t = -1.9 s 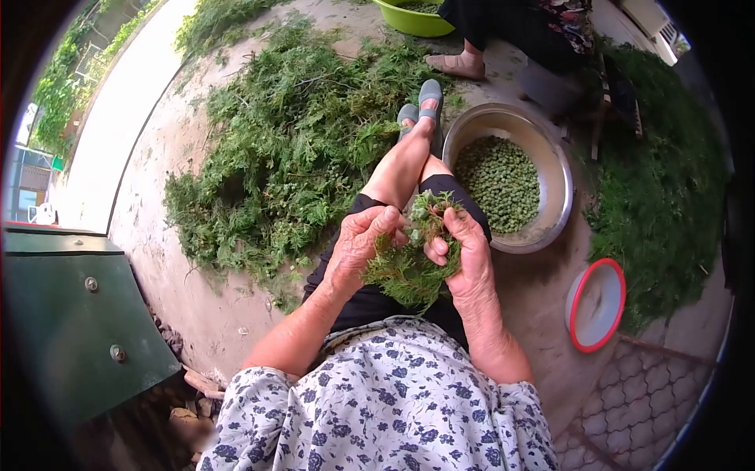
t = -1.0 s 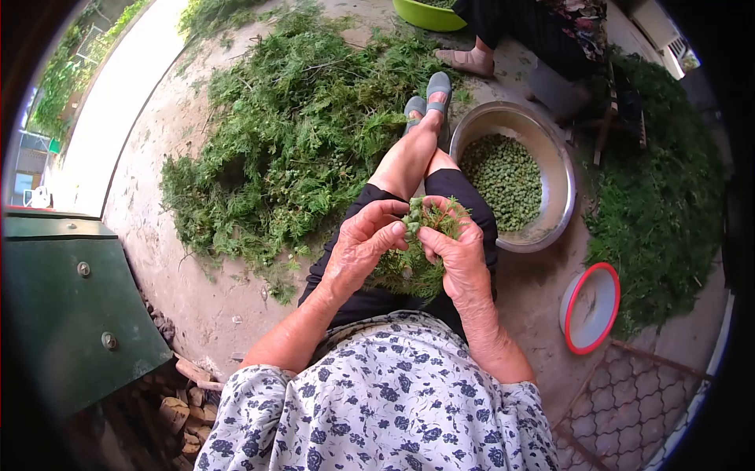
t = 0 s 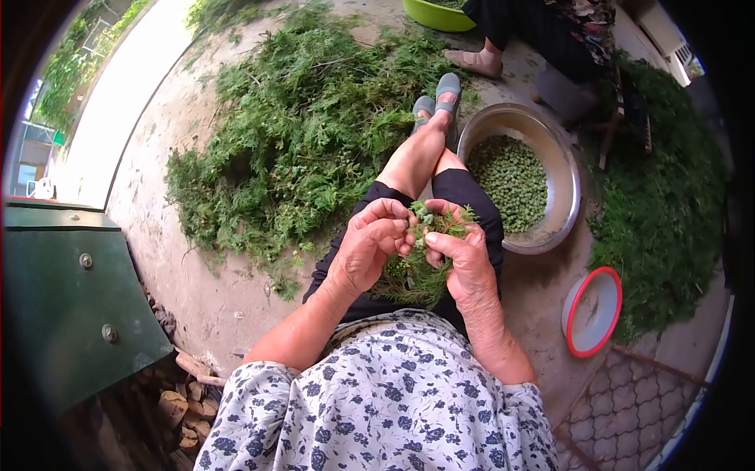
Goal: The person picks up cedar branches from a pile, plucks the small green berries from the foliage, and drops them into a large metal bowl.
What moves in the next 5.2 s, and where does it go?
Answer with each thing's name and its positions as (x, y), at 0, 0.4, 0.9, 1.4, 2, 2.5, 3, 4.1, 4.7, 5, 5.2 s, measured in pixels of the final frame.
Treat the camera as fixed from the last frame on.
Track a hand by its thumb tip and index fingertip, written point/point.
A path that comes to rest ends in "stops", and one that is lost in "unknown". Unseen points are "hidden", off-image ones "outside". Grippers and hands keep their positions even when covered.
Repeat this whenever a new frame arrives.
handful of green cedar berries: hidden hidden hidden hidden (397, 224) hidden hidden hidden (394, 237) (386, 211) (453, 170)
left hand: (405, 220)/(405, 217) (421, 233)/(416, 232) (395, 218)/(401, 214) (419, 232)/(413, 227) (388, 213)/(398, 211) (405, 223)/(407, 221) (392, 215)/(396, 217) (401, 225)/(404, 220) (397, 226)/(403, 223) (385, 195)/(394, 190) (451, 149)/(466, 152)
right hand: (430, 236)/(430, 206) (429, 229)/(435, 200) (425, 234)/(430, 200) (424, 234)/(421, 204) (427, 234)/(422, 207) (416, 237)/(413, 234) (435, 220)/(429, 219) (429, 223)/(425, 221) (449, 214)/(439, 219) (452, 217)/(443, 223) (436, 244)/(428, 242)

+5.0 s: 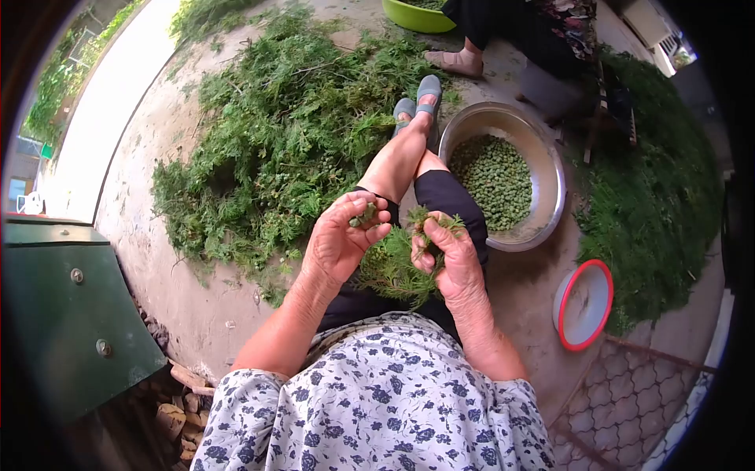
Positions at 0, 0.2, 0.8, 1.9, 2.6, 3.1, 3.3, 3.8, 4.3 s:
cedar sprig: (403, 259) (401, 271) (458, 230) (452, 197) (431, 227) (441, 212) (410, 182) (391, 169) (410, 172)
handful of green cedar berries: (366, 217) (430, 173) hidden hidden hidden hidden hidden hidden hidden
left hand: (364, 201)/(373, 196) (427, 153)/(443, 154) (356, 129)/(369, 123) (411, 188)/(420, 178) (426, 224)/(423, 229) (415, 201)/(409, 212) (374, 169)/(362, 184) (356, 159)/(352, 174) (370, 219)/(366, 204)
right hand: (431, 220)/(422, 226) (415, 248)/(408, 245) (544, 187)/(531, 185) (515, 174)/(494, 163) (437, 221)/(442, 200) (503, 188)/(503, 175) (546, 184)/(566, 167) (405, 216)/(390, 227) (409, 198)/(404, 202)

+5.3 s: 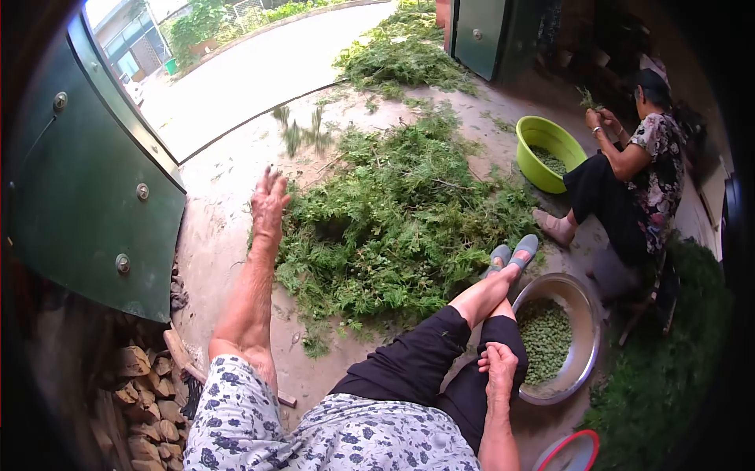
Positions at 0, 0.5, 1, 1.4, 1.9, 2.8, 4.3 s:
forked cedar sprig: hidden hidden hidden hidden (346, 327) (365, 288) (501, 336)
left hand: (284, 185)/(273, 175) (354, 308)/(355, 305) (351, 354)/(352, 353) (361, 349)/(356, 338) (361, 339)/(358, 334) (345, 300)/(344, 278) (466, 309)/(471, 311)
right hand: (490, 346)/(486, 345) (498, 346)/(494, 344) (504, 314)/(501, 310) (497, 308)/(494, 305) (489, 303)/(485, 301) (434, 309)/(431, 304) (513, 340)/(501, 333)

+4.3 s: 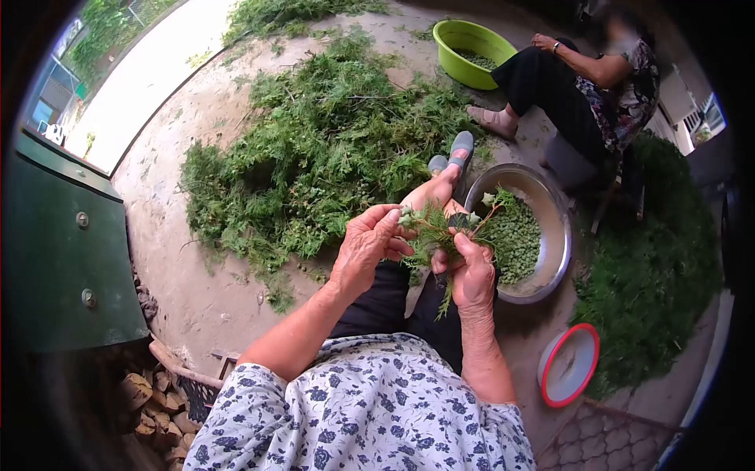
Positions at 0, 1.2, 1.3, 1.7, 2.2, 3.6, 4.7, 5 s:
forked cedar sprig: (446, 233) (433, 245) (432, 245) (429, 253) (428, 250) (413, 263) (413, 267) (425, 264)
handful of green cedar berries: hidden (365, 240) (372, 246) (372, 242) (372, 238) hidden hidden (348, 230)
left hand: (393, 210)/(403, 211) (367, 218)/(374, 214) (375, 221)/(384, 219) (383, 222)/(390, 218) (373, 214)/(383, 224) (412, 261)/(417, 257) (398, 243)/(398, 242) (351, 210)/(354, 205)
right hand: (463, 235)/(447, 230) (445, 248)/(431, 252) (445, 247)/(431, 252) (429, 256)/(414, 265) (442, 257)/(429, 263) (416, 265)/(418, 293) (412, 266)/(406, 285) (445, 248)/(428, 270)

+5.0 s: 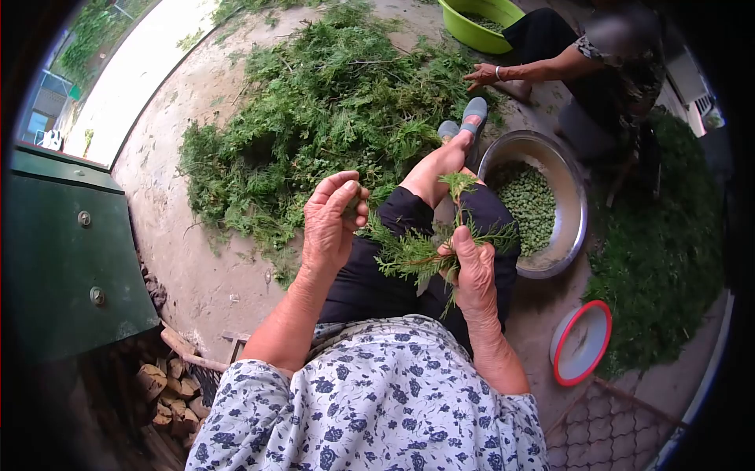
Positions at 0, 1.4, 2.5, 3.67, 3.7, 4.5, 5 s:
forked cedar sprig: (439, 245) (457, 232) (461, 240) (439, 246) (438, 244) (440, 229) (443, 234)
left hand: (354, 185)/(357, 179) (418, 221)/(425, 202) (431, 219)/(434, 218) (398, 246)/(396, 249) (399, 242)/(397, 245) (411, 246)/(419, 227) (429, 258)/(440, 233)
right hand: (461, 227)/(442, 251) (493, 210)/(471, 234) (497, 220)/(475, 243) (503, 215)/(481, 226) (503, 215)/(481, 226) (435, 233)/(432, 228) (440, 234)/(433, 232)

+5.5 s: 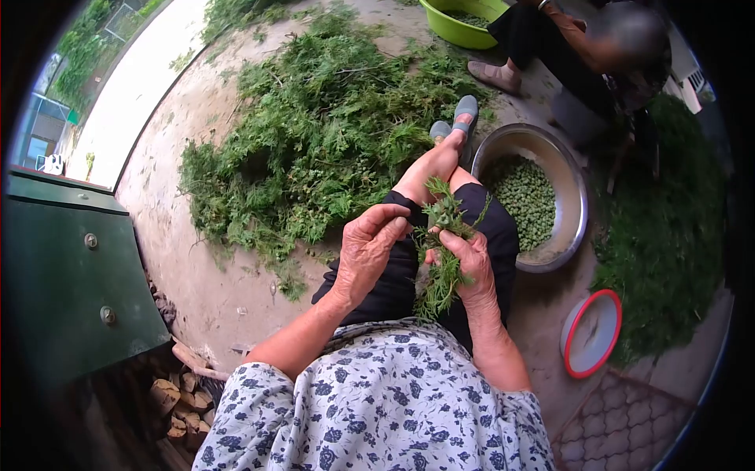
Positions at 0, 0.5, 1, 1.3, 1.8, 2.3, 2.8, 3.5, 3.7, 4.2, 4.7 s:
forked cedar sprig: (444, 247) (437, 250) (444, 254) (445, 255) (438, 258) (443, 259) (441, 263) (447, 258) (439, 274) (454, 231) (468, 213)
handful of green cedar berries: hidden hidden (410, 226) (393, 237) (398, 236) (403, 235) (397, 227) (389, 218) (451, 190) hidden hidden
left hand: (402, 222)/(406, 211) (433, 241)/(429, 218) (400, 223)/(413, 219) (395, 215)/(409, 219) (417, 237)/(419, 237) (399, 228)/(413, 219) (420, 234)/(425, 240) (376, 195)/(399, 196) (440, 158)/(463, 167) (413, 145)/(437, 145) (429, 233)/(436, 231)
right hand: (443, 233)/(431, 231) (435, 238)/(427, 235) (444, 240)/(432, 244) (448, 235)/(436, 246) (435, 242)/(419, 242) (443, 244)/(423, 242) (440, 248)/(421, 243) (459, 221)/(441, 237) (452, 223)/(432, 236) (495, 211)/(473, 196) (508, 200)/(491, 190)

